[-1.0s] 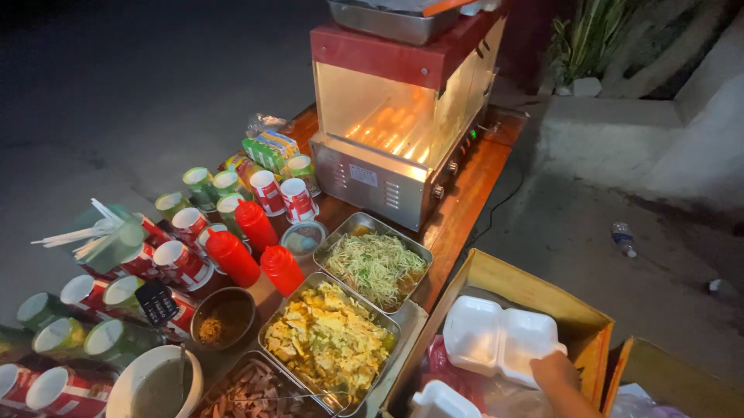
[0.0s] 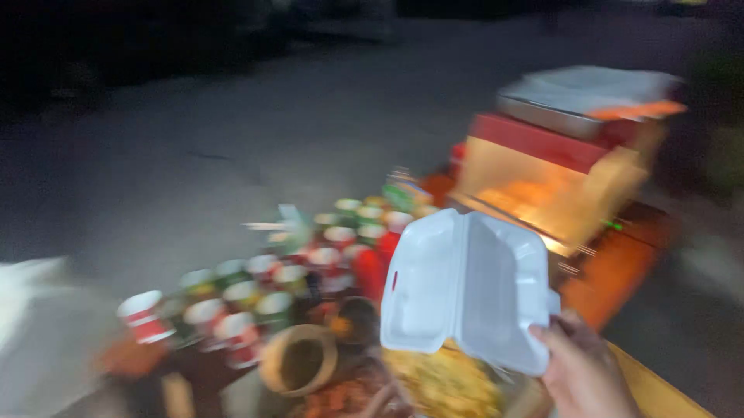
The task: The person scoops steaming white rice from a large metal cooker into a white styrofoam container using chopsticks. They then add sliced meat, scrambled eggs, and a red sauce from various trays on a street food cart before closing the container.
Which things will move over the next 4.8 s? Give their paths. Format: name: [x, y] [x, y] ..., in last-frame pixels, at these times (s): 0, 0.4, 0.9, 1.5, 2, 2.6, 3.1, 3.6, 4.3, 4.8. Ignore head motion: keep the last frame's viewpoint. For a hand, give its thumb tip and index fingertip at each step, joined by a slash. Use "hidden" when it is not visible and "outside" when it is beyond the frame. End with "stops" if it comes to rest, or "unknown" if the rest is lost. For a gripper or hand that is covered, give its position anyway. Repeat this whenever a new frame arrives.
open white styrofoam clamshell container: [465, 290] outside outside outside outside outside outside outside outside outside
right hand: [540, 326]/[547, 327] [124, 353]/[128, 306] outside outside outside outside [48, 238]/[66, 244] outside outside outside

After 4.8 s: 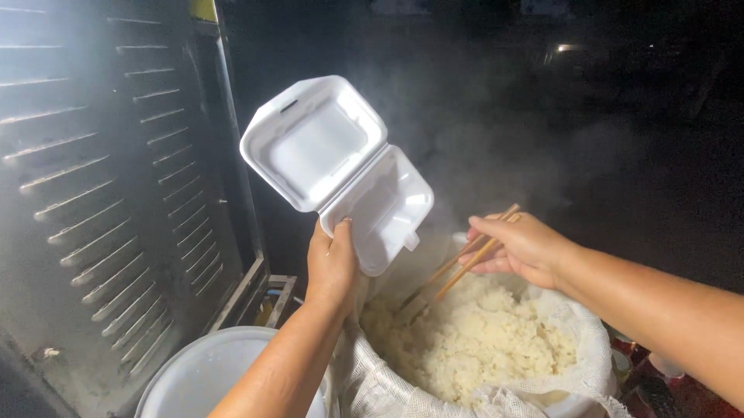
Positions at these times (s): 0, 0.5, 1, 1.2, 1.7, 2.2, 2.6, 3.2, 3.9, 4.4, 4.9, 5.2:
open white styrofoam clamshell container: [339, 174] [349, 175] [336, 175] [337, 172] [341, 172] [335, 170] [333, 171] [342, 170] [363, 173] [396, 193] [350, 223] [303, 214]
pair of wooden chopsticks: [462, 262] [437, 282] [461, 261] [453, 253] [533, 231] [549, 278] [533, 236] [445, 268] [533, 249] [530, 143] [572, 60] [526, 216]
portion of white sticky rice: hidden hidden hidden hidden hidden hidden [440, 285] [435, 291] [429, 297] [427, 225] [379, 235] [344, 226]
left hand: [349, 218]/[343, 211] [347, 217]/[346, 210] [338, 212]/[335, 208] [341, 212]/[341, 207] [341, 213]/[346, 212] [339, 217]/[349, 210] [337, 217]/[345, 209] [346, 216]/[344, 209] [348, 215]/[347, 197] [378, 216]/[403, 221] [328, 240]/[349, 236] [279, 232]/[313, 219]
right hand: [468, 221]/[470, 238] [432, 243]/[433, 260] [463, 218]/[463, 236] [438, 227]/[438, 244] [527, 171]/[529, 201] [540, 240]/[538, 265] [535, 197]/[528, 222] [426, 243]/[428, 261] [538, 205]/[528, 233] [542, 75]/[546, 108] outside/[602, 22] [535, 160]/[533, 190]

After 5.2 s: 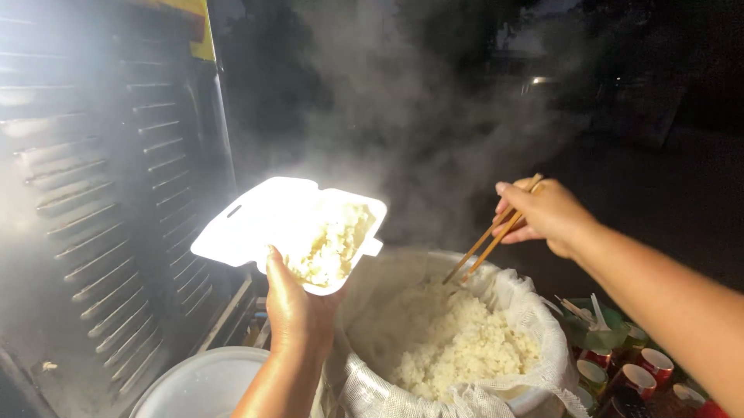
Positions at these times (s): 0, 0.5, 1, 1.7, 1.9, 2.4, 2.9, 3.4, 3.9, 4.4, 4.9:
open white styrofoam clamshell container: [293, 233] [289, 235] [284, 235] [342, 236] [353, 247] [348, 253] [385, 291] [385, 286] [286, 287] [302, 297] [383, 323]
pair of wooden chopsticks: [493, 235] [479, 241] [474, 258] [465, 275] [535, 203] [513, 303] [517, 298] [521, 293] stops
white mesh steamer cloth: [451, 354] [451, 354] [451, 354] [451, 354] [451, 354] [451, 354] [451, 354] [451, 354] [446, 377] [459, 360] outside
portion of white sticky rice: [329, 244] [333, 252] [330, 250] [382, 259] [386, 262] [378, 265] [421, 324] [412, 310] [320, 307] [335, 318] [415, 391]
left hand: [272, 249]/[302, 238] [274, 262]/[301, 236] [264, 261]/[297, 234] [305, 257]/[347, 246] [308, 260]/[347, 255] [293, 274]/[340, 257] [327, 300]/[371, 299] [314, 303]/[380, 284] [232, 311]/[299, 280] [245, 316]/[306, 295] [326, 330]/[394, 280]
right hand: [497, 185]/[497, 212] [479, 202]/[479, 221] [473, 226]/[471, 246] [495, 296]/[470, 288] [536, 226]/[508, 214] [545, 251]/[537, 274] [590, 213]/[608, 191] [480, 205]/[482, 205] [492, 348]/[494, 334] [470, 283]/[458, 269] [414, 326]/[398, 311]

